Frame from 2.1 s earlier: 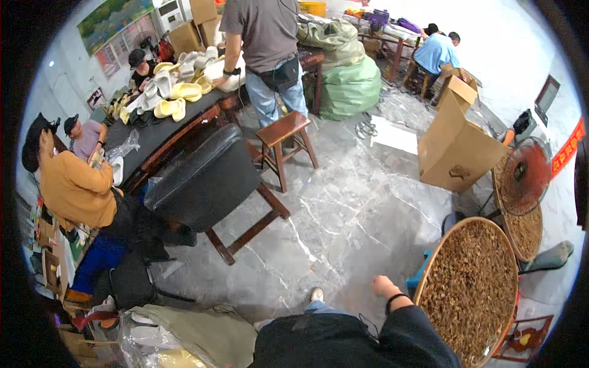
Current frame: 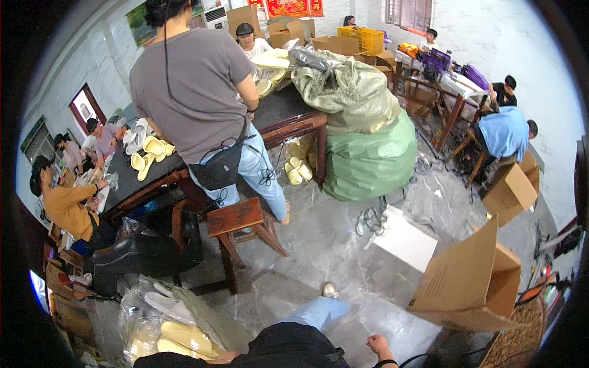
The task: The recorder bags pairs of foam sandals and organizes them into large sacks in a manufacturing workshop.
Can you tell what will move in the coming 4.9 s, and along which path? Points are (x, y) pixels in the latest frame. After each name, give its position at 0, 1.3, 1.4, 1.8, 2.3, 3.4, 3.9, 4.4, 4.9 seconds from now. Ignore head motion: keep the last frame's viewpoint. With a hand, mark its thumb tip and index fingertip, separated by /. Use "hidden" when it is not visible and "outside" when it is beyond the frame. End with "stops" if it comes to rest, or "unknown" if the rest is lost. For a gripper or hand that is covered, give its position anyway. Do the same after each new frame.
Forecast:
large woven sack filled with bagged sandals: (179, 327) (301, 260) (313, 260) (331, 260) (322, 284) (350, 254) (370, 190) (346, 174) (353, 176)
left hand: (321, 303)/(314, 306) (392, 258)/(387, 267) (405, 265)/(398, 273) (414, 285)/(417, 297) (409, 316)/(390, 321) (372, 303)/(370, 304) (371, 208)/(369, 223) (317, 169)/(317, 176) (319, 177)/(319, 183)
right hand: (369, 339)/(369, 341) (374, 196)/(369, 196) (359, 191)/(352, 193) (358, 202)/(361, 202) (342, 215)/(344, 216) (390, 192)/(390, 201) (413, 135)/(414, 145) (387, 103)/(386, 106) (427, 174)/(417, 169)

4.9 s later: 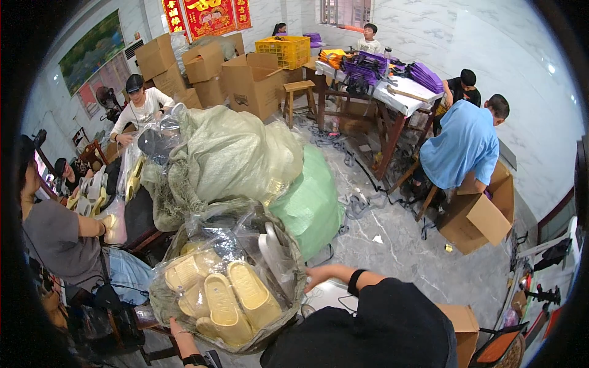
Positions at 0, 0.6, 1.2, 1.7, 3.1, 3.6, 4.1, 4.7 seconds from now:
left hand: (171, 314)/(178, 314) (208, 336)/(179, 338) (231, 313)/(199, 306) unknown
right hand: (305, 289)/(298, 272) (275, 300)/(279, 273) (257, 281)/(262, 256) (251, 275)/(255, 252) (276, 267)/(282, 245) (319, 278)/(316, 268) (292, 292)/(303, 293) (278, 293)/(286, 299)

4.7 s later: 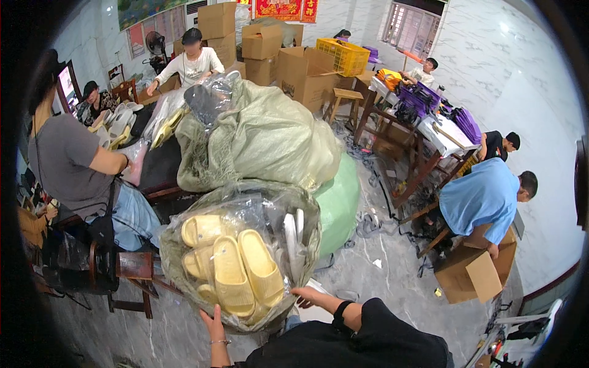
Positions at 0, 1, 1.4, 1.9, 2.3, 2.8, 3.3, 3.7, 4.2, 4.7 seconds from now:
large woven sack filled with bagged sandals: (241, 256) (248, 247) (256, 240) (249, 255) (223, 296) (189, 358) outside stops
left hand: (217, 307)/(201, 303) (225, 301)/(212, 308) (253, 294)/(243, 298) (253, 305)/(248, 309) (226, 355)/(228, 354) outside outside outside outside outside
right hand: (291, 290)/(295, 298) (304, 271)/(300, 270) (320, 243)/(315, 242) (309, 245)/(303, 247) (291, 249)/(300, 238) (212, 306)/(208, 293) (186, 334)/(181, 328) (161, 315)/(161, 310) (110, 330)/(111, 326) (103, 328)/(105, 327)

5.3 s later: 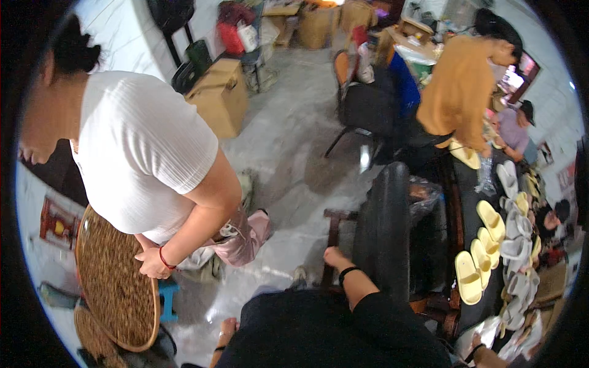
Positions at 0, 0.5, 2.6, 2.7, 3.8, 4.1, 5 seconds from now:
empty green woven sack: (246, 186) (246, 186) (241, 277) (251, 265) (282, 168) (275, 145) (300, 115)
left hand: (236, 321)/(235, 318) (247, 332)/(247, 332) (236, 288)/(237, 288) (247, 261)/(248, 255) (229, 130)/(236, 128) (288, 120)/(289, 118) (235, 103)/(230, 98)
right hand: (324, 255)/(325, 256) (326, 253)/(328, 257) (285, 267)/(287, 251) (282, 255)/(286, 243) (311, 166)/(314, 159) (332, 131)/(333, 139) (289, 48)/(286, 52)

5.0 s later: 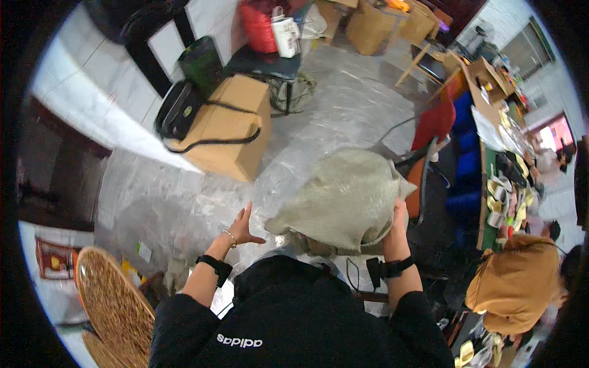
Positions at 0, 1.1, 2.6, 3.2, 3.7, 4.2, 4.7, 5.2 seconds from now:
empty green woven sack: (342, 201) (385, 78) (444, 44) (448, 37) (447, 46) (453, 50) (446, 56) (440, 57)
left hand: (262, 239)/(251, 210) (363, 67)/(364, 70) (431, 25)/(431, 29) (446, 44)/(449, 45) (432, 41)/(433, 43) (450, 43)/(449, 42) (429, 44)/(427, 44) (420, 41)/(421, 40)
right hand: (388, 195)/(376, 188) (406, 92)/(400, 89) (477, 66)/(474, 66) (470, 35)/(466, 36) (471, 51)/(472, 53) (461, 56)/(462, 57) (462, 65)/(461, 66) (457, 67)/(458, 66)

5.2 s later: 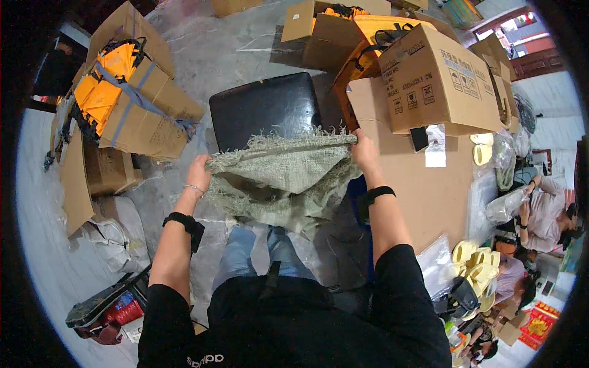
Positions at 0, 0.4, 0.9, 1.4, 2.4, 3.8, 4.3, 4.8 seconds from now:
left hand: (208, 170)/(209, 160) (213, 167)/(213, 162) (207, 177)/(205, 169) (219, 180)/(211, 173) (211, 315)/(209, 310) (264, 346)/(266, 342) outside outside
right hand: (355, 142)/(356, 133) (359, 138)/(360, 132) (343, 135)/(350, 133) (341, 139)/(349, 131) (279, 188)/(283, 187) (192, 336)/(193, 333) outside outside

